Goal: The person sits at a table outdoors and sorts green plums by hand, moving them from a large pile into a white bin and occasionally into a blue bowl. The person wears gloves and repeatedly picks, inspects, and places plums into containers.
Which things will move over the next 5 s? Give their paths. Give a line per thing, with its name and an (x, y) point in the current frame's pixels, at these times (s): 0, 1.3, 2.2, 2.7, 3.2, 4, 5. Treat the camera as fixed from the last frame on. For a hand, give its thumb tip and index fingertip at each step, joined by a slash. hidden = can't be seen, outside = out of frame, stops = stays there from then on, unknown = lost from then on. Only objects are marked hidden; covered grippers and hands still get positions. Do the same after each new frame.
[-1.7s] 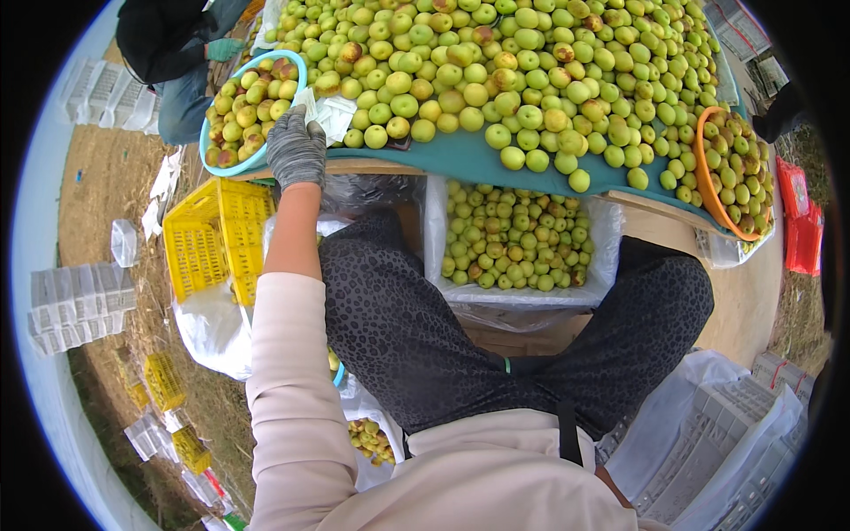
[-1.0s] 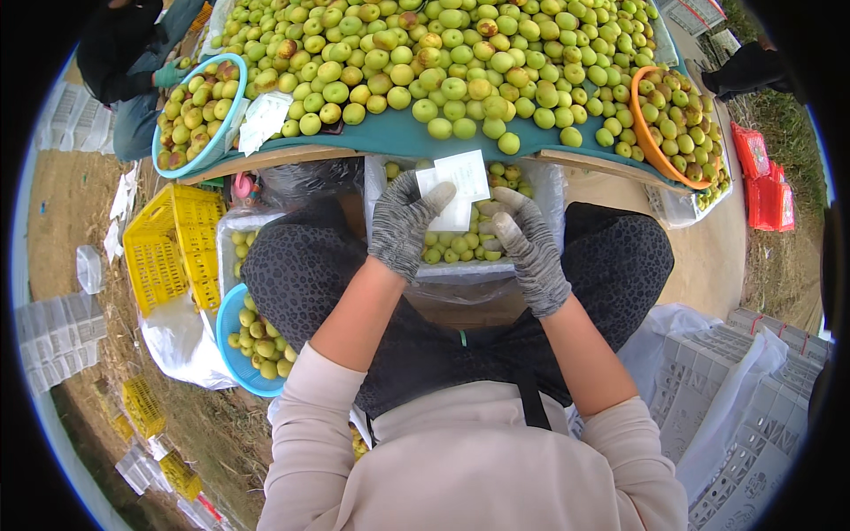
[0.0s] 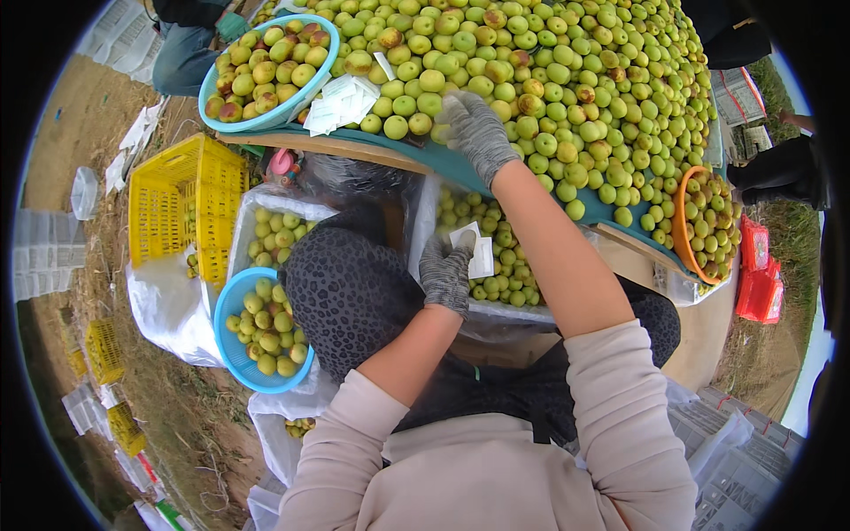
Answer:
white paper sachet: (464, 236) (446, 249) stops
white paper sachet: (481, 259) (557, 275) stops
left hand: (470, 233)/(462, 234) (494, 294)/(490, 279) (473, 260)/(471, 241) (457, 256)/(463, 238) (503, 270)/(501, 251) (150, 211)/(171, 200) (531, 147)/(533, 128)
right hand: (444, 105)/(446, 109) (502, 287)/(503, 264) (509, 282)/(508, 260) (495, 242)/(494, 238) (506, 259)/(505, 253) (475, 324)/(465, 316) (560, 195)/(558, 183)

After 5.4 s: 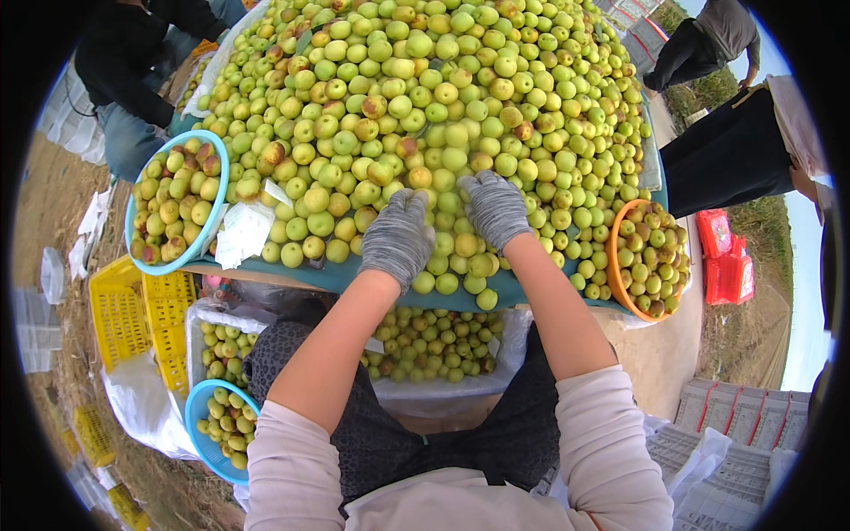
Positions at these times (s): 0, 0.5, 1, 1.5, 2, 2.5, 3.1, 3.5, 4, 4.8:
handful of red-blotched plums: hidden (434, 234) (436, 226) (426, 209) (432, 195) (396, 179) (347, 148) (258, 164) (339, 150) (297, 137)
left hand: (428, 226)/(420, 194) (440, 199)/(445, 204) (446, 191)/(457, 187) (429, 161)/(453, 173) (422, 146)/(445, 158) (367, 142)/(401, 146) (303, 127)/(348, 112) (212, 169)/(244, 144) (292, 137)/(336, 122) (241, 149)/(283, 105)
right hand: (472, 204)/(470, 183) (503, 174)/(515, 144) (500, 158)/(503, 142) (486, 81)/(492, 70) (449, 158)/(452, 125) (419, 120)/(402, 105) (426, 96)/(416, 78) (352, 125)/(345, 118) (403, 127)/(398, 110) (302, 71)/(297, 58)

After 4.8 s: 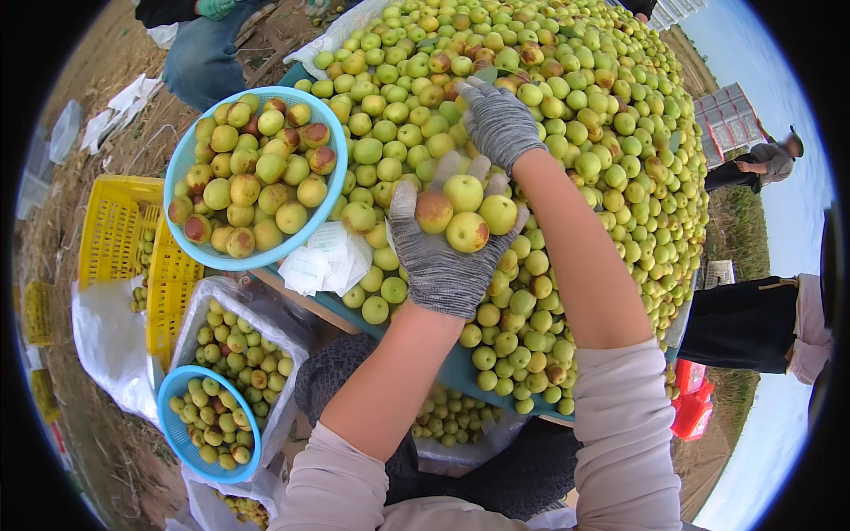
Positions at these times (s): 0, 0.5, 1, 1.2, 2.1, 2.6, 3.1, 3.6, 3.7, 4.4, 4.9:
handful of red-blotched plums: (465, 211) (493, 235) (503, 232) (498, 255) (232, 475) (243, 508) hidden hidden hidden hidden hidden
red-brown plum: hidden hidden (590, 303) (588, 368) hidden hidden hidden hidden hidden hidden hidden
left hand: (395, 184)/(456, 154) (437, 190)/(488, 180) (451, 189)/(508, 174) (444, 209)/(508, 195) (185, 466)/(207, 439) (219, 506)/(230, 492) (203, 459)/(180, 450) (476, 390)/(477, 329) (482, 387)/(483, 322) (525, 393)/(531, 385) (455, 344)/(452, 312)
right hand: (470, 110)/(468, 89) (513, 174)/(516, 161) (602, 290)/(599, 279) (609, 367)/(597, 342) outside (506, 453)/(509, 435) (500, 456)/(502, 446) (538, 402)/(560, 382) (543, 383)/(561, 363) (551, 402)/(539, 385) (526, 380)/(559, 357)

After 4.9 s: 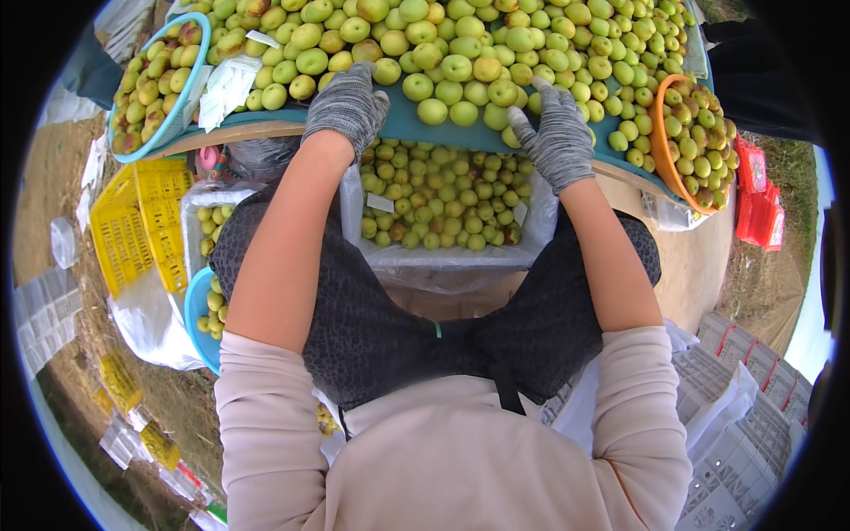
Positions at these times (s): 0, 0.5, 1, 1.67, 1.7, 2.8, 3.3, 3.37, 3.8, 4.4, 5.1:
yellow-green plum: (459, 109) (453, 118) (447, 125) (462, 123) (462, 124) hidden hidden hidden (159, 235) hidden hidden
green plum with red patch: (531, 83) (531, 83) (531, 83) hidden hidden (497, 211) (498, 215) (495, 217) hidden hidden hidden
left hand: (386, 97)/(370, 71) (456, 134)/(425, 58) (440, 144)/(446, 106) (459, 143)/(454, 104) (459, 144)/(454, 105) (463, 147)/(464, 127) (501, 216)/(515, 185) (495, 224)/(507, 196) (175, 211)/(175, 209) (239, 387)/(234, 394) (441, 122)/(383, 54)
right hand: (506, 114)/(538, 78) (468, 125)/(494, 70) (471, 225)/(475, 210) (428, 232)/(435, 223) (426, 232)/(434, 224) (518, 170)/(475, 178) (545, 160)/(482, 147) (535, 166)/(477, 153) (572, 129)/(599, 111) (544, 130)/(581, 96) (488, 120)/(531, 74)

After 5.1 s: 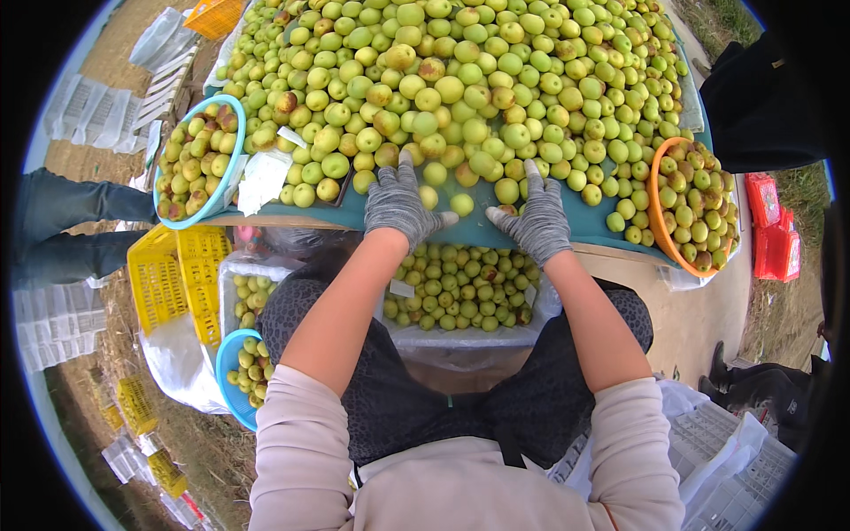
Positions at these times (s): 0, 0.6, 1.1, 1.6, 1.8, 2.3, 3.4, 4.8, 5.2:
left hand: (450, 220)/(398, 154) (452, 169)/(444, 140) (422, 137)/(414, 129) (445, 172)/(446, 138) (434, 157)/(435, 125) (425, 150)/(429, 143) (324, 108)/(336, 103) (280, 305)/(286, 302) (264, 412)/(264, 394)
right hand: (493, 214)/(532, 165) (490, 196)/(496, 165) (453, 120)/(447, 93) (492, 182)/(487, 163) (476, 147)/(477, 122) (470, 150)/(454, 125) (426, 183)/(432, 158) (493, 300)/(478, 300) (488, 325)/(476, 325)

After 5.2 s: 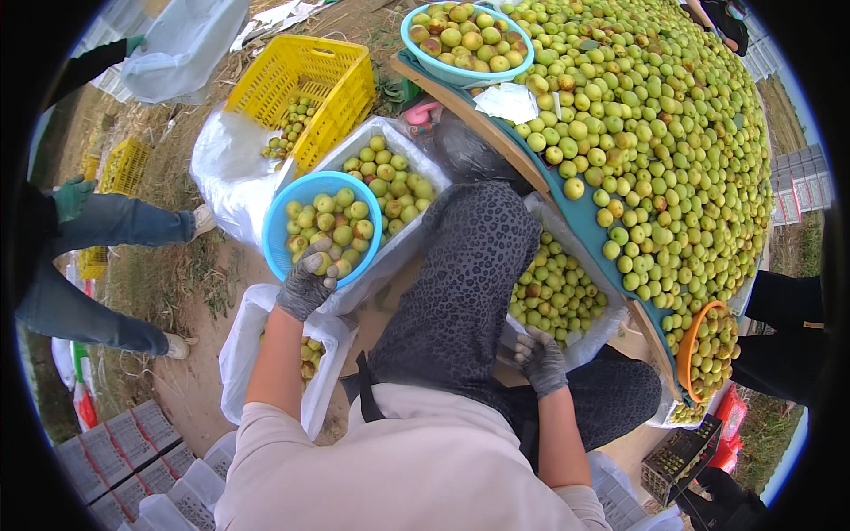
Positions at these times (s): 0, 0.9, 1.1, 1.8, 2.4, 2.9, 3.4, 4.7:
handful of green plums: hidden hidden hidden hidden hidden hidden (673, 154) (615, 137)
left hand: (311, 260)/(319, 246) (547, 183)/(556, 160) (584, 212)/(585, 175) (613, 207)/(606, 180) (618, 206)/(607, 186) (620, 213)/(611, 198) (625, 221)/(620, 207) (607, 115)/(617, 125)
right hand: (541, 334)/(528, 330) (608, 304)/(613, 291) (622, 263)/(633, 245) (641, 156)/(650, 155) (658, 148)/(660, 147) (612, 157)/(616, 144) (683, 138)/(677, 136) (625, 145)/(624, 125)

